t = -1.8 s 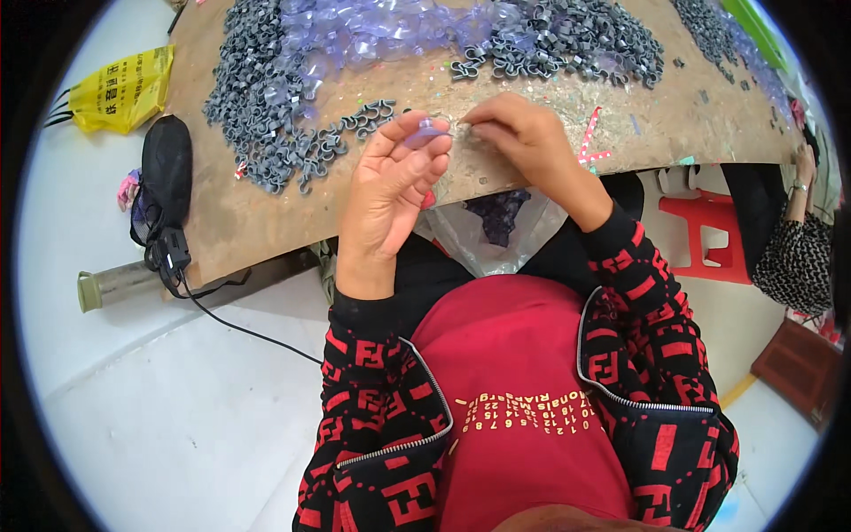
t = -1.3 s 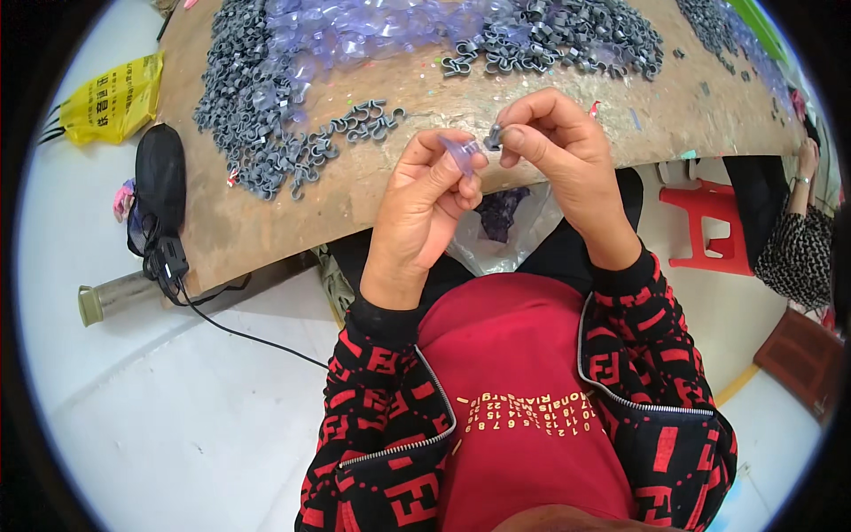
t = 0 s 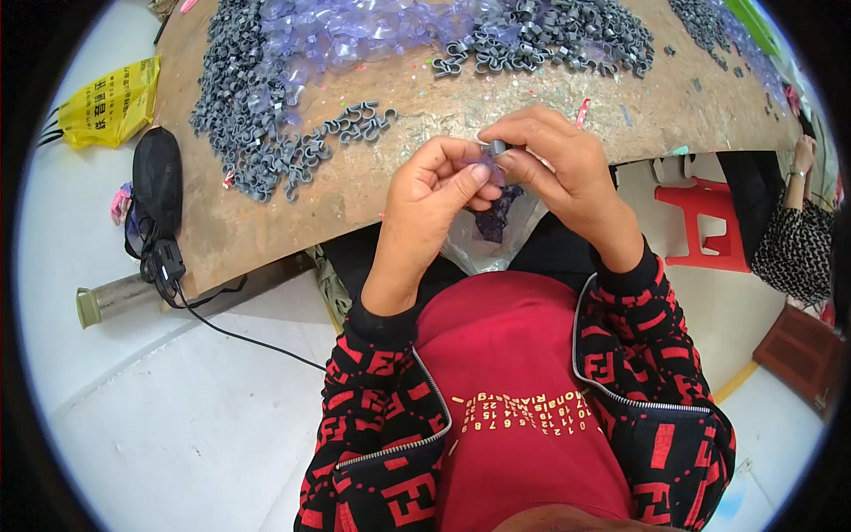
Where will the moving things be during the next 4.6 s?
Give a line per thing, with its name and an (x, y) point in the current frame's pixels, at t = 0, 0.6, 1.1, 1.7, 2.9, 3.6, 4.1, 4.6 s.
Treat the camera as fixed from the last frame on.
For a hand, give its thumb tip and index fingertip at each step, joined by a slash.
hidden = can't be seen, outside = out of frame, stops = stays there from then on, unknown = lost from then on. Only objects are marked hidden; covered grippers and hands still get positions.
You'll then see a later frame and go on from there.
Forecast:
translucent purple suction cup: (485, 166) (481, 161) (476, 162) (473, 168) (469, 159) (471, 167) (478, 170) (491, 168)
gray plastic clip: (496, 148) (500, 145) (492, 146) (493, 153) (478, 150) (481, 162) hidden hidden
left hand: (478, 163)/(481, 154) (480, 163)/(481, 147) (476, 165)/(472, 149) (470, 171)/(467, 155) (458, 162)/(466, 145) (472, 175)/(473, 156) (474, 172)/(475, 161) (478, 172)/(482, 160)
right hand: (509, 154)/(492, 131) (510, 156)/(498, 133) (502, 154)/(490, 136) (503, 163)/(492, 139) (488, 154)/(485, 138) (495, 165)/(491, 150) (497, 167)/(493, 153) (497, 166)/(500, 153)

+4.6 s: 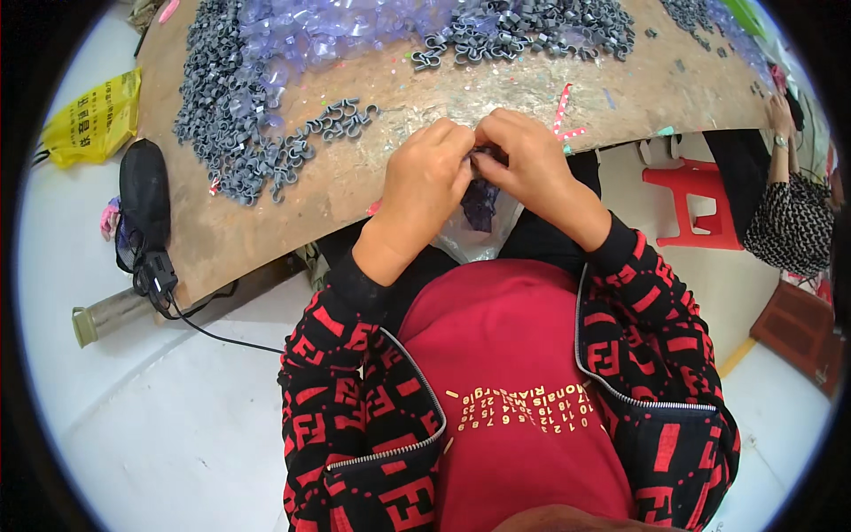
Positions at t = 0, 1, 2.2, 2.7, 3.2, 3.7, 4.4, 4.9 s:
translucent purple suction cup: hidden hidden (361, 116) (384, 135) (406, 131) (425, 135) (489, 184) (417, 171)
translucent purple suction cup: hidden hidden hidden hidden hidden (470, 108) (424, 111) (424, 111)
bunch of purple suction cups: hidden hidden (381, 29) (413, 64) stops
left hand: (462, 161)/(465, 149) (480, 200)/(473, 172) (342, 117)/(340, 121) (385, 145)/(368, 114) (407, 144)/(390, 114) (432, 148)/(414, 113) (498, 208)/(484, 159) (417, 171)/(413, 156)
right hand: (481, 155)/(483, 142) (503, 136)/(491, 122) (394, 33)/(375, 19) (424, 92)/(410, 75) (457, 99)/(455, 91) (487, 100)/(475, 74) (503, 178)/(492, 166) (505, 119)/(494, 109)

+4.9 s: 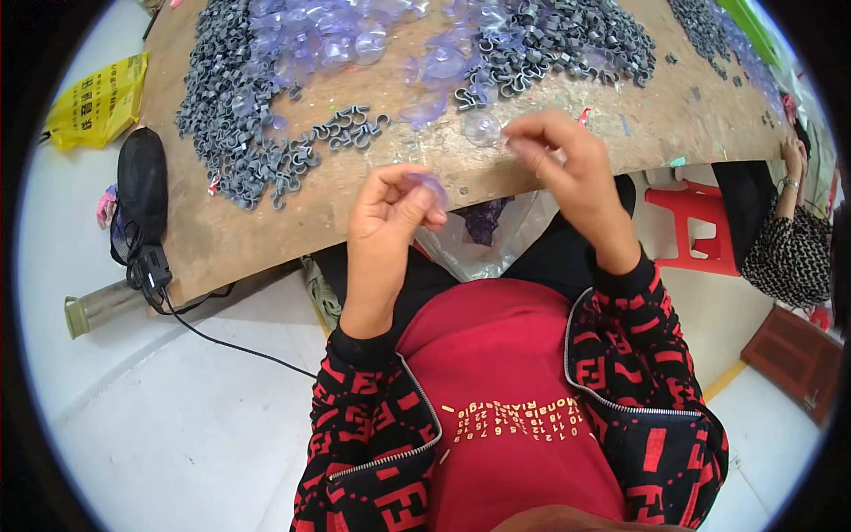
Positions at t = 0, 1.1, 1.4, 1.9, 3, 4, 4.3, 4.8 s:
translucent purple suction cup: (427, 190) (392, 175) (411, 187) (461, 188) (456, 194) (466, 173) stops
gray plastic clip: hidden (407, 118) (477, 145) (490, 179) (480, 181) (485, 165) (475, 161) (482, 166)
left hand: (426, 190)/(424, 173) (392, 178)/(388, 160) (409, 188)/(407, 161) (452, 183)/(453, 166) (446, 191)/(458, 186) (441, 169)/(459, 154) (464, 182)/(461, 151) (460, 177)/(464, 158)
right hand: (522, 143)/(511, 131) (414, 129)/(409, 116) (481, 156)/(471, 131) (499, 195)/(491, 164) (489, 195)/(482, 168) (494, 171)/(474, 147) (485, 172)/(475, 146) (496, 172)/(490, 156)

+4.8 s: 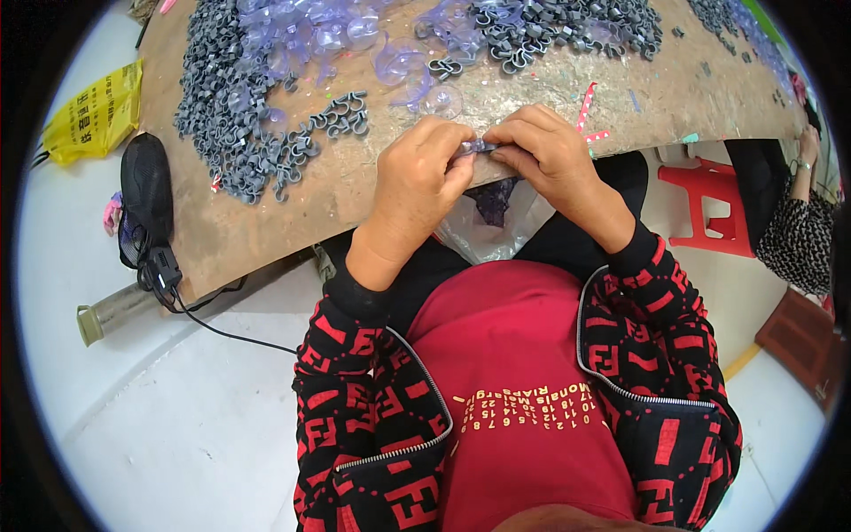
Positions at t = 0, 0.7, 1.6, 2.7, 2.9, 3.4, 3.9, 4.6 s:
translucent purple suction cup: (444, 101) (444, 101) (444, 101) (451, 139) (425, 142) (432, 143) (445, 143) (467, 154)
gray plastic clip: (445, 68) (445, 68) (445, 68) (445, 68) (445, 70) (473, 83) (480, 138) (494, 161)
left hand: (464, 158)/(466, 137) (471, 164)/(469, 142) (463, 158)/(466, 146) (441, 157)/(432, 132) (412, 151)/(409, 139) (408, 150)/(410, 128) (425, 148)/(430, 131) (442, 158)/(445, 145)
right hand: (501, 151)/(493, 134) (489, 147)/(494, 134) (490, 150)/(497, 137) (480, 120)/(471, 113) (466, 74)/(456, 59) (482, 90)/(486, 88) (489, 154)/(468, 117) (508, 166)/(489, 140)

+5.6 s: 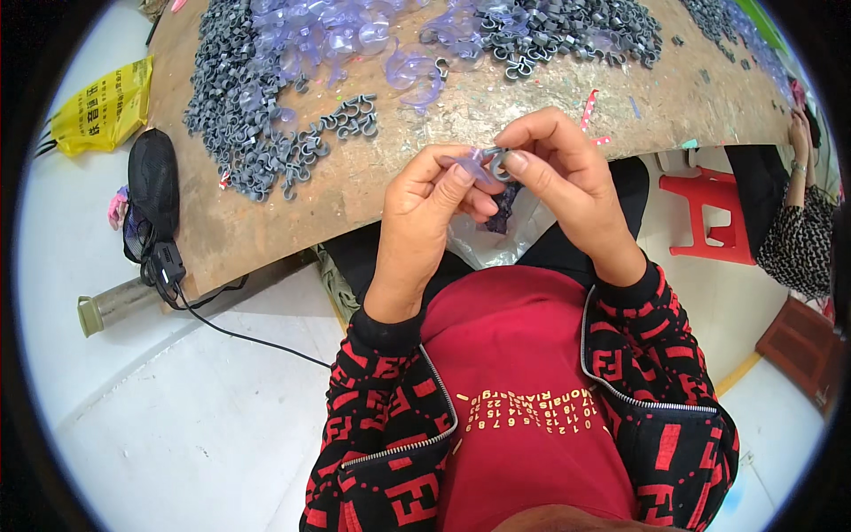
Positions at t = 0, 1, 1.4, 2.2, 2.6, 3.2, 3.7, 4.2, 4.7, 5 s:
translucent purple suction cup: (475, 168) (476, 162) (479, 168) (481, 167) (482, 177) (489, 173) (485, 177) (485, 175) (470, 158) (464, 152)
gray plastic clip: (499, 164) (503, 168) (502, 168) (497, 165) (497, 173) (506, 157) (498, 166) (495, 168) (486, 153) (483, 149)
left hand: (464, 163)/(473, 153) (465, 169)/(462, 154) (469, 170)/(469, 153) (475, 170)/(479, 157) (470, 174)/(473, 163) (476, 174)/(484, 168) (471, 183)/(476, 168) (464, 172)/(467, 161) (474, 173)/(470, 136) (463, 163)/(466, 136)
right hand: (513, 165)/(501, 143) (519, 174)/(511, 154) (516, 173)/(508, 154) (510, 163)/(505, 149) (509, 172)/(509, 166) (520, 181)/(506, 140) (508, 178)/(492, 150) (502, 178)/(493, 162) (505, 169)/(498, 148) (491, 154)/(488, 138)

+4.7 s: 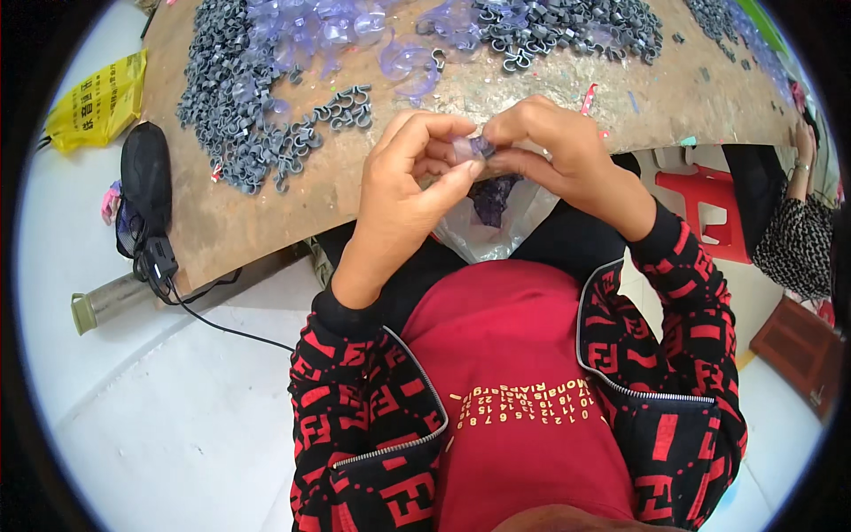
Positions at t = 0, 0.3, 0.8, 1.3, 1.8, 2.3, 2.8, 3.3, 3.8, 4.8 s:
translucent purple suction cup: (467, 150) (460, 144) (470, 149) (466, 147) (464, 146) (467, 145) (476, 145) (494, 190) hidden hidden
gray plastic clip: (483, 145) (480, 142) hidden hidden hidden hidden hidden (516, 186) hidden hidden
left hand: (471, 166)/(467, 128) (459, 156)/(463, 128) (464, 159)/(464, 145) (462, 159)/(468, 148) (470, 156)/(469, 129) (466, 152)/(461, 146) (471, 151)/(472, 145) (484, 205)/(484, 177) (470, 190)/(473, 162) (417, 101)/(419, 109)
right hand: (502, 162)/(496, 140) (488, 147)/(485, 131) (488, 146)/(489, 130) (483, 146)/(488, 132) (482, 145)/(492, 132) (482, 142)/(483, 127) (488, 139)/(486, 123) (510, 104)/(502, 91) (451, 66)/(435, 45) (499, 80)/(490, 76)

